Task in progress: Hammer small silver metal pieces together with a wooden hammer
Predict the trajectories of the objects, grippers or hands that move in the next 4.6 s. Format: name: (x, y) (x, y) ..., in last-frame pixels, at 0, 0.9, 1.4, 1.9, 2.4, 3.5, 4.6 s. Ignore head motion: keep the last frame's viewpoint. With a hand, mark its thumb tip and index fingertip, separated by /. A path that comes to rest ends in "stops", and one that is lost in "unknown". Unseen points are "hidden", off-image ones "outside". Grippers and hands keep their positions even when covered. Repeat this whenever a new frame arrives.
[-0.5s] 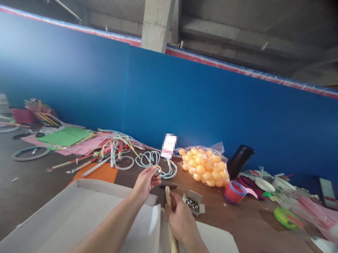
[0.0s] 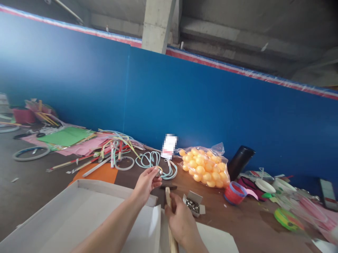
right hand: (169, 206)/(169, 194) (169, 205)/(168, 195) (169, 206)/(168, 195) (170, 206)/(167, 196) (170, 204)/(167, 197) (194, 198)/(190, 196) (185, 181)/(184, 182)

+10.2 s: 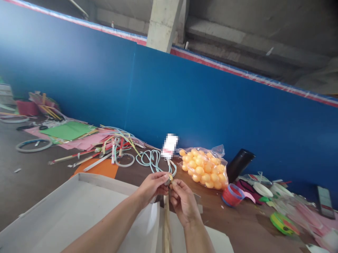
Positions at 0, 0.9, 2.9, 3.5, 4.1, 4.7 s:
wooden-handled hammer: (167, 216) (167, 216) (167, 216) (167, 211) (178, 199) (176, 198)
small yellow ball studded with silver tacks: (169, 180) (168, 180) (163, 168) (160, 167) stops
left hand: (170, 175)/(173, 175) (169, 175)/(173, 175) (159, 165)/(167, 167) (156, 165)/(160, 165) (159, 166)/(159, 163) (160, 167)/(161, 166)

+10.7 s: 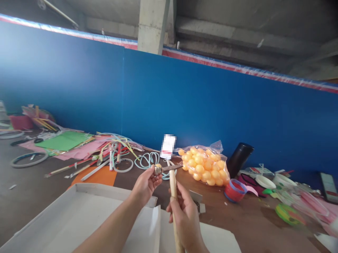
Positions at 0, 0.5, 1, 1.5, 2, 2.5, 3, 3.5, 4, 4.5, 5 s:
wooden-handled hammer: (174, 200) (175, 200) (175, 201) (174, 201) (172, 202) (173, 202) (168, 208) (166, 211) (163, 214) stops
left hand: (154, 167)/(158, 168) (154, 167)/(158, 167) (154, 166)/(160, 168) (153, 166)/(161, 167) (151, 165)/(161, 167) stops
right hand: (173, 194)/(175, 180) (172, 194)/(175, 180) (173, 194)/(176, 180) (172, 195)/(174, 180) (171, 195)/(173, 181) (171, 195)/(173, 181) (168, 204)/(165, 188) (165, 207)/(162, 191) (165, 207)/(161, 195) stops

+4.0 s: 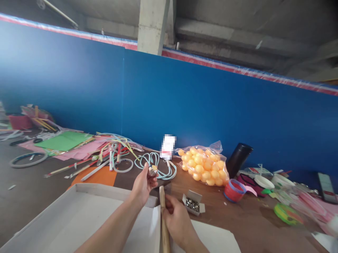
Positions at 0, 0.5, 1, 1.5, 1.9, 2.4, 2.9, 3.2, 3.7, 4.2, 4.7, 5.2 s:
small yellow ball studded with silver tacks: (153, 171) (154, 171) (154, 171) (154, 172) (154, 172) (155, 172) (155, 173) (155, 173) (155, 172) (159, 173) (162, 175) (163, 176)
left hand: (148, 164)/(156, 169) (148, 164)/(155, 170) (149, 164)/(156, 170) (149, 164)/(157, 169) (149, 165)/(157, 170) (149, 165)/(158, 170) (151, 165)/(158, 170) (152, 166)/(159, 170) (151, 165)/(159, 169) (156, 168)/(162, 169) (158, 169)/(164, 169) (161, 172)/(166, 169)
right hand: (165, 207)/(161, 195) (164, 206)/(161, 195) (167, 206)/(162, 197) (192, 202)/(188, 201) (193, 201)/(190, 204) (193, 201)/(191, 204) (192, 194)/(191, 195) (195, 190)/(193, 191) (176, 236)/(171, 231) (177, 227)/(173, 229) (173, 233)/(168, 229) (175, 226)/(172, 226)

